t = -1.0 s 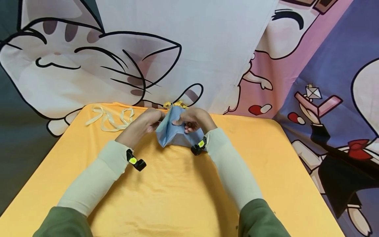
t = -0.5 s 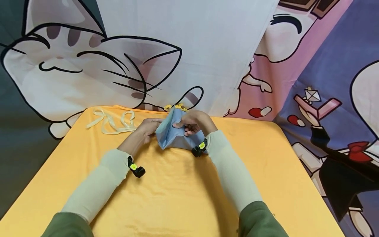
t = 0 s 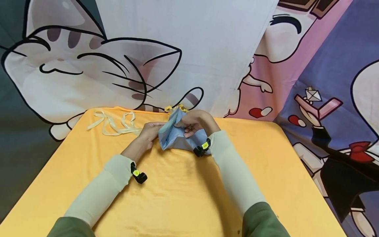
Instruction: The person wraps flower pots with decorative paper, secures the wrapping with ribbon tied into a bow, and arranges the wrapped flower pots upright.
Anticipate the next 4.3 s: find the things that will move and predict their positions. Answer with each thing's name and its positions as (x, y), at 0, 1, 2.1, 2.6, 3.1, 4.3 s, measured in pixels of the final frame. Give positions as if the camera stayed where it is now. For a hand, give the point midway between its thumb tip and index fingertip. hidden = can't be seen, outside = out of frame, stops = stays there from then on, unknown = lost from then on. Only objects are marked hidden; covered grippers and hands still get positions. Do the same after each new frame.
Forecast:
blue wrapping paper: (177, 133) (187, 136) (194, 133) (194, 133) (193, 134) (188, 131)
left hand: (167, 124) (179, 120) (180, 120) unknown
right hand: (178, 126) (183, 130) (179, 149) (215, 132) (210, 135) (196, 122)

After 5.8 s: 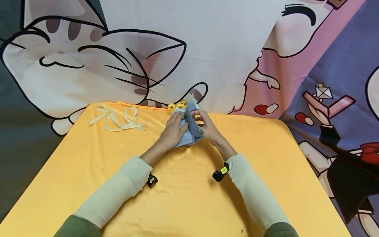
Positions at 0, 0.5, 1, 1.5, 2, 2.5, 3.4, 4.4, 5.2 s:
blue wrapping paper: (189, 127) (185, 127) (182, 127) (179, 126) (180, 127) (179, 127) (178, 126) (179, 127) (181, 129)
left hand: (185, 119) (183, 115) (182, 115) (175, 110) (180, 111) (171, 105) (176, 122) (179, 117) (180, 122)
right hand: (189, 120) (185, 117) (183, 115) (179, 118) (177, 120) (177, 121) (177, 124) (180, 124) (181, 130)

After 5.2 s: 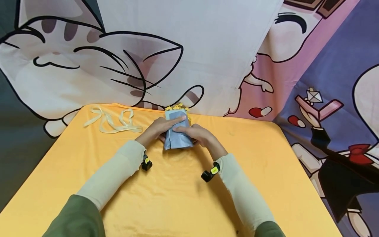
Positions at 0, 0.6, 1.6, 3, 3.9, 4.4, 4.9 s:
blue wrapping paper: (177, 130) (177, 130) (177, 131) (180, 146) stops
pot of yellow flowers: (179, 107) (179, 108) (178, 108) (180, 120) stops
cream ribbon: (113, 121) (113, 121) (113, 121) (113, 121) (113, 121) (116, 122) (120, 122)
left hand: (177, 124) (175, 123) (172, 128) (173, 146) (163, 135) (91, 117) (103, 111)
right hand: (177, 132) (179, 128) (178, 130) (182, 149) stops

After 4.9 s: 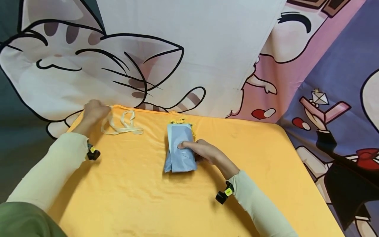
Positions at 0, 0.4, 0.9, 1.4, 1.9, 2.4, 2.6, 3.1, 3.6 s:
cream ribbon: (121, 124) (123, 119) (146, 119) (148, 120) (148, 120) (151, 118) (152, 118) (157, 120) (165, 125)
left hand: (104, 113) (169, 103) (186, 110) (174, 144) (177, 146) stops
right hand: (181, 152) (181, 151) (180, 151) (180, 150) (180, 150) (202, 124) (203, 120) (224, 125) (256, 131)

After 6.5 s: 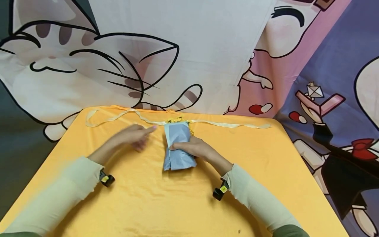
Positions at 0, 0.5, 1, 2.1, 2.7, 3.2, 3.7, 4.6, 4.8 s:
cream ribbon: (163, 123) (163, 123) (163, 123) hidden (166, 123) (167, 133) (198, 139) stops
right hand: (173, 148) (173, 147) (175, 150) (177, 155) (177, 156) (177, 155) (177, 154) (176, 150) (179, 149)

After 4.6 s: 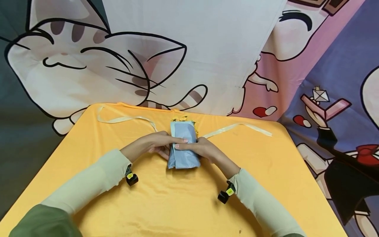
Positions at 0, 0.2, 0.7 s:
right hand: (180, 148) (183, 148) (213, 133)

